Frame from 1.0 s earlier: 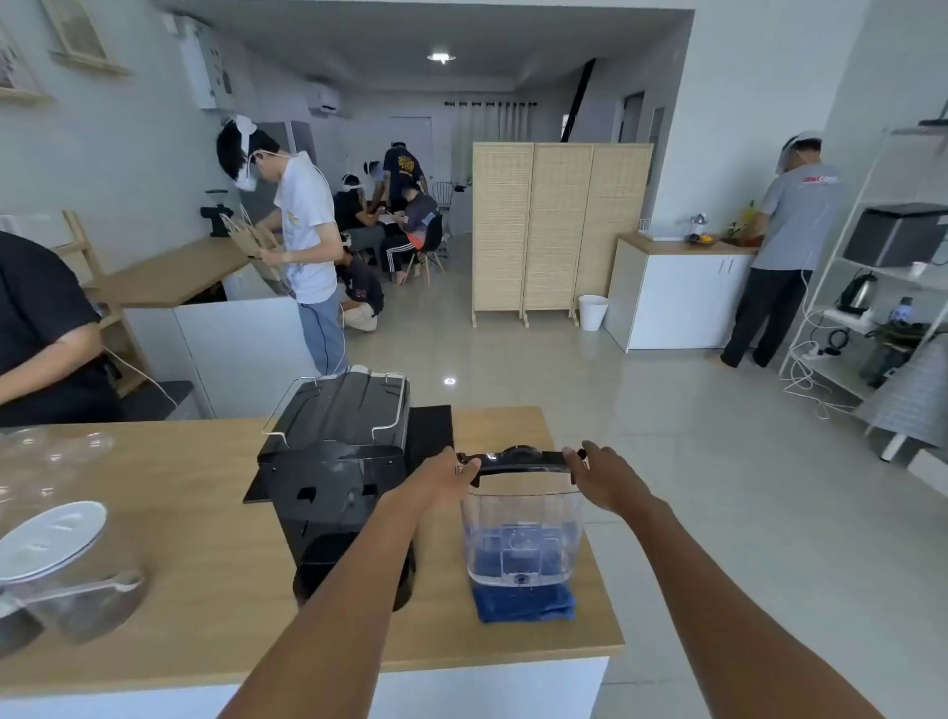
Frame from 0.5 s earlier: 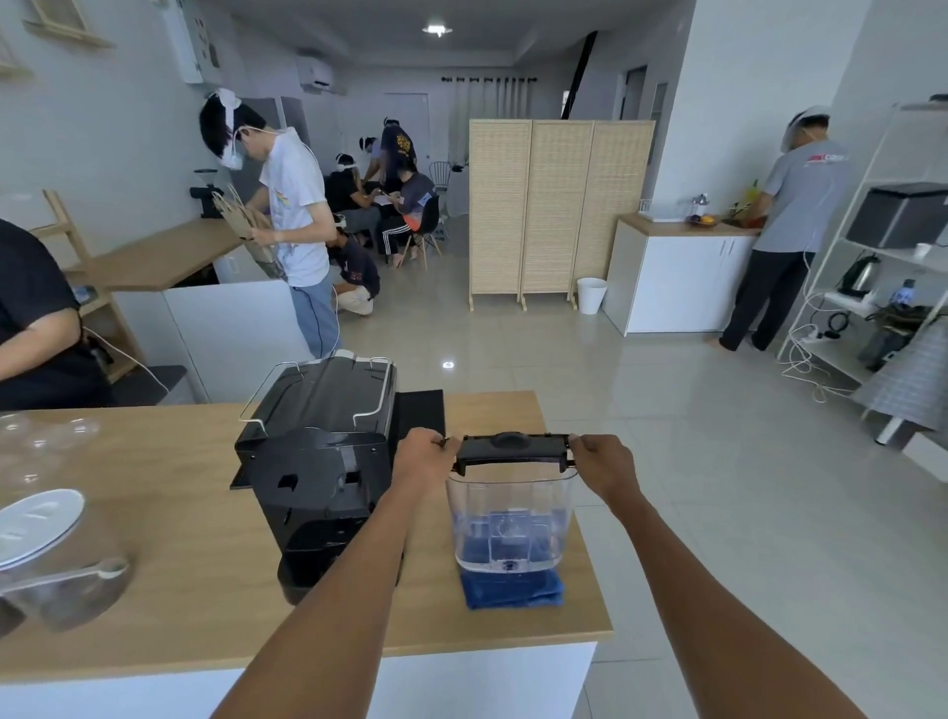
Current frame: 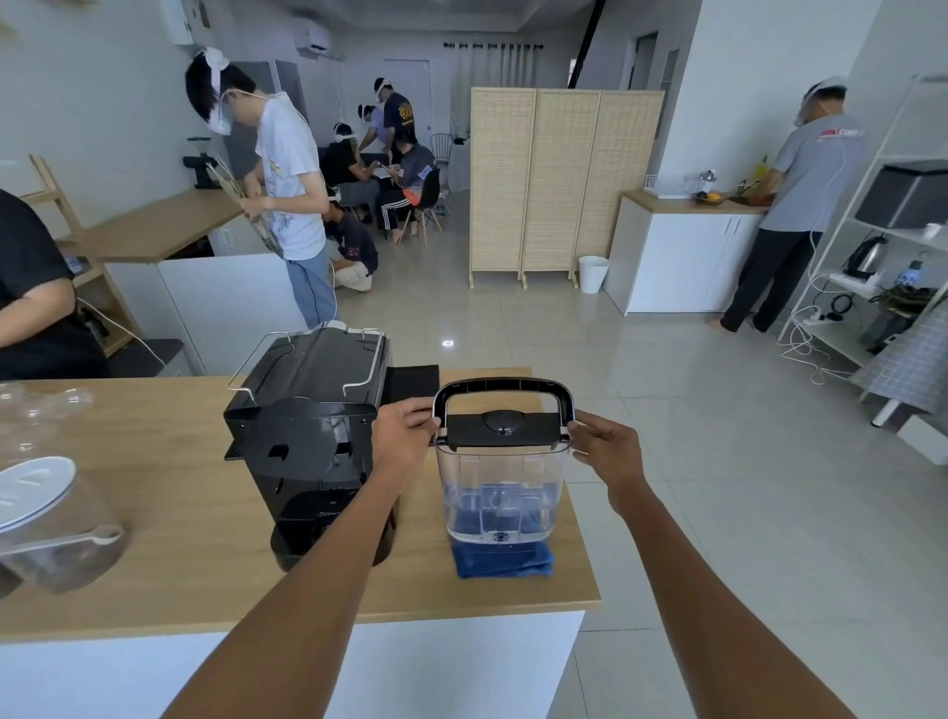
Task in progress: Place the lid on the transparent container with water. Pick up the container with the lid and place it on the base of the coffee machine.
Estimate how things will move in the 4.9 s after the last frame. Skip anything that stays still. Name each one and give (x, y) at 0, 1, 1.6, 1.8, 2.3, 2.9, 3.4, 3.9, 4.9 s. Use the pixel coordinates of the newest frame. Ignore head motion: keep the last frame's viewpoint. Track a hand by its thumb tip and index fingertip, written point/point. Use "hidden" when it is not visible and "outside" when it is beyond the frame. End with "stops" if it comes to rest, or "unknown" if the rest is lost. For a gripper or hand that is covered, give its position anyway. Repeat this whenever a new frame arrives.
black tank lid with handle: (504, 426) (502, 434) (506, 433) (504, 434) (502, 433) (500, 431) (502, 433) (506, 435) (388, 390)
transparent water tank: (502, 494) (502, 494) (502, 494) (502, 494) (502, 494) (502, 494) (502, 494) (503, 492) (385, 467)
left hand: (435, 426)/(434, 406) (469, 432)/(462, 409) (473, 430)/(465, 411) (471, 425)/(463, 417) (470, 419)/(465, 420) (478, 428)/(472, 403) (480, 443)/(467, 404) (483, 477)/(458, 413) (349, 457)/(302, 369)
right hand: (571, 427)/(569, 413) (555, 431)/(561, 409) (552, 432)/(559, 406) (540, 434)/(551, 404) (531, 433)/(543, 406) (520, 441)/(528, 403) (522, 451)/(536, 407) (531, 486)/(552, 417) (421, 452)/(460, 361)

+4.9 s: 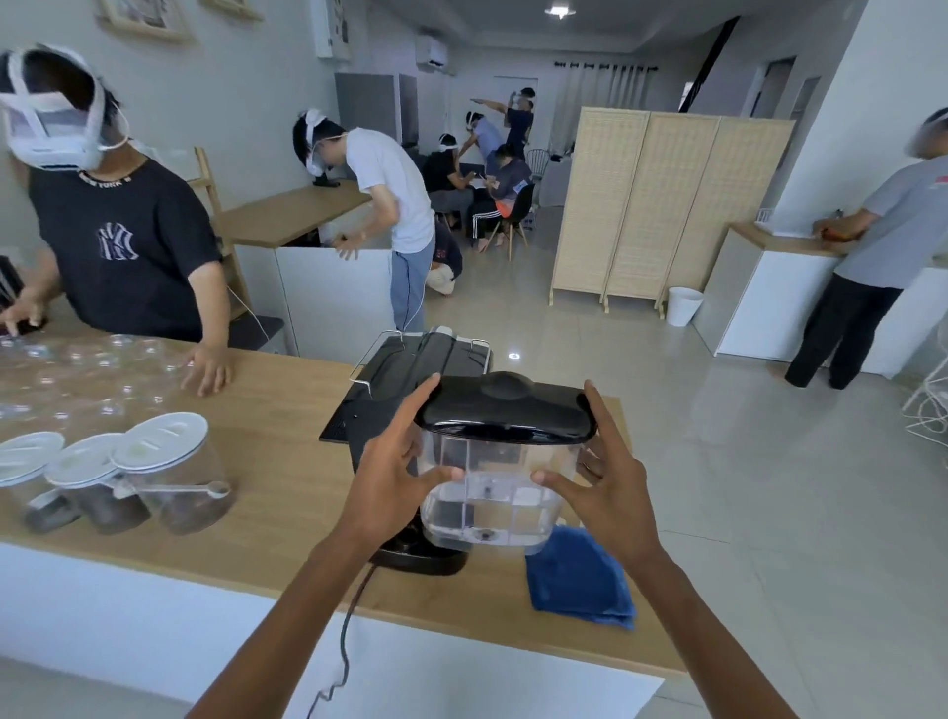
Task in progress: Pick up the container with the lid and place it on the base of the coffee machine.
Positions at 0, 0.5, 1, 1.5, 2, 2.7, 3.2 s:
black tank lid with handle: (507, 408) (424, 403) (415, 399) (414, 410) (411, 432) stops
transparent water tank: (498, 486) (406, 471) (390, 463) (391, 470) (391, 485) stops
left hand: (462, 468)/(434, 375) (381, 450)/(346, 372) (372, 440)/(339, 368) (367, 451)/(341, 384) (367, 471)/(343, 403) (366, 473)/(342, 411) (357, 470)/(328, 421)
right hand: (533, 477)/(584, 390) (444, 461)/(501, 385) (429, 454)/(484, 386) (427, 464)/(482, 399) (421, 477)/(476, 420) (424, 475)/(481, 424) (431, 484)/(483, 442)

